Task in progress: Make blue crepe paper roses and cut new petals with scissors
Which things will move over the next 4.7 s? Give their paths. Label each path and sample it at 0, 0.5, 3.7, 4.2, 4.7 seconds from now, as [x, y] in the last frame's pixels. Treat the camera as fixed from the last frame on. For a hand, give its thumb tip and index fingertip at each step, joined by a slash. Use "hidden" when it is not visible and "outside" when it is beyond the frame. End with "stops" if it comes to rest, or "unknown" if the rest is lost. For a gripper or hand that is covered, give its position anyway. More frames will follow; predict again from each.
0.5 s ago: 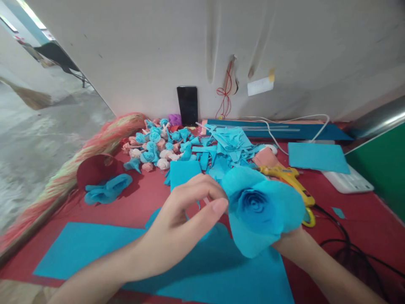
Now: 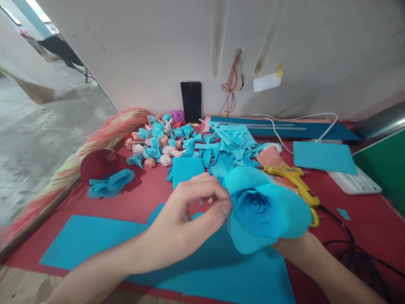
blue crepe paper rose: [261, 207] [261, 183] [252, 201] [248, 200] [234, 201]
left hand: [229, 201]/[221, 225] [215, 182]/[222, 209] [243, 213]/[254, 196] [245, 214]/[254, 187] [250, 222]/[259, 191]

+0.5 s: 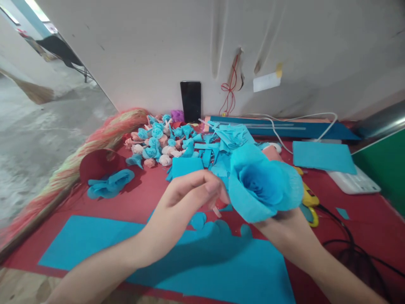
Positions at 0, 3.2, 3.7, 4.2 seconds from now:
blue crepe paper rose: [261, 183] [252, 201] [248, 200] [234, 201]
left hand: [215, 182]/[222, 209] [243, 213]/[254, 196] [245, 214]/[254, 187] [250, 222]/[259, 191]
right hand: [233, 194]/[236, 190] [213, 207]/[207, 193] [220, 201]/[212, 193] [215, 201]/[208, 189]

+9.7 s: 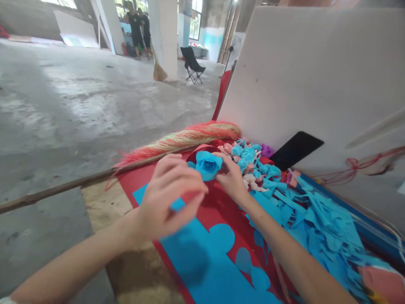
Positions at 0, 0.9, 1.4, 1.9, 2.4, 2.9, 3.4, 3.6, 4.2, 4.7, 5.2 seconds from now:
left hand: [200, 184]/[202, 173] [209, 165]/[209, 146] [210, 161]/[211, 149] [210, 158]/[211, 151] [205, 151]/[205, 150] [193, 156]/[193, 150] [192, 156]/[192, 150] [192, 158]/[193, 152] [202, 196]/[219, 187] [197, 206]/[215, 194] [194, 190]/[207, 186]
right hand: [209, 166]/[208, 157] [213, 159]/[209, 154] [217, 159]/[213, 153] [211, 160]/[212, 160] [212, 157]/[213, 157] [213, 160]/[213, 160] [221, 160]/[221, 162] [236, 169]/[236, 174] outside/[334, 301] [249, 181]/[250, 173] [216, 155]/[218, 148]

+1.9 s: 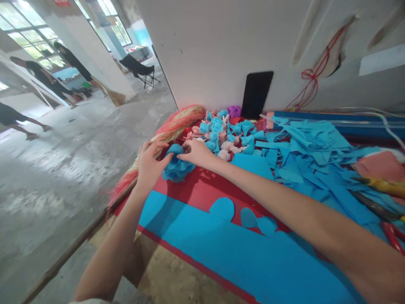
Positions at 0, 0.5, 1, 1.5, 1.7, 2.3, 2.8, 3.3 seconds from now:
left hand: [171, 153]/[169, 147] [160, 151]/[161, 150] [159, 160]/[159, 154] [159, 160]/[158, 155] [160, 162]/[160, 156] [186, 188]/[194, 173] [184, 199]/[193, 181] [180, 187]/[189, 177]
right hand: [176, 153]/[180, 152] [174, 151]/[177, 150] [176, 153]/[179, 152] [179, 149]/[184, 151] [194, 150]/[198, 154] [312, 215]/[301, 216] [204, 154]/[205, 147] [179, 146]/[179, 138]

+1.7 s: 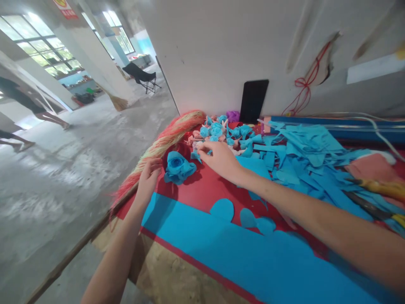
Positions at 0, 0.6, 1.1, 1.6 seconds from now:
left hand: [162, 164]/[162, 159] [188, 190]/[195, 175] [186, 200]/[194, 182] [182, 189]/[191, 179]
right hand: [195, 153]/[199, 156] [304, 210]/[294, 212] [205, 156]/[205, 150] [181, 150]/[180, 142]

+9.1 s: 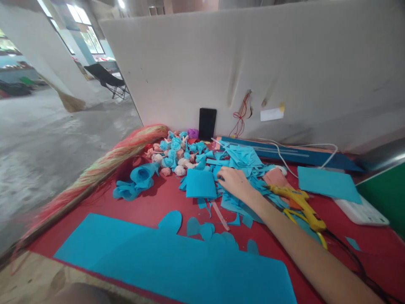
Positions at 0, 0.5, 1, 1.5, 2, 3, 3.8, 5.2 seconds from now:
thin white stem wire: hidden hidden [215, 161] [163, 201] [108, 201] [223, 158] [250, 157] [236, 170]
right hand: [216, 179]/[218, 176] [234, 177]/[233, 178] [223, 204]/[223, 210] [183, 243]/[186, 246] [110, 235]/[119, 239] [243, 206]/[244, 209] [265, 203]/[263, 206] [254, 208]/[249, 214]

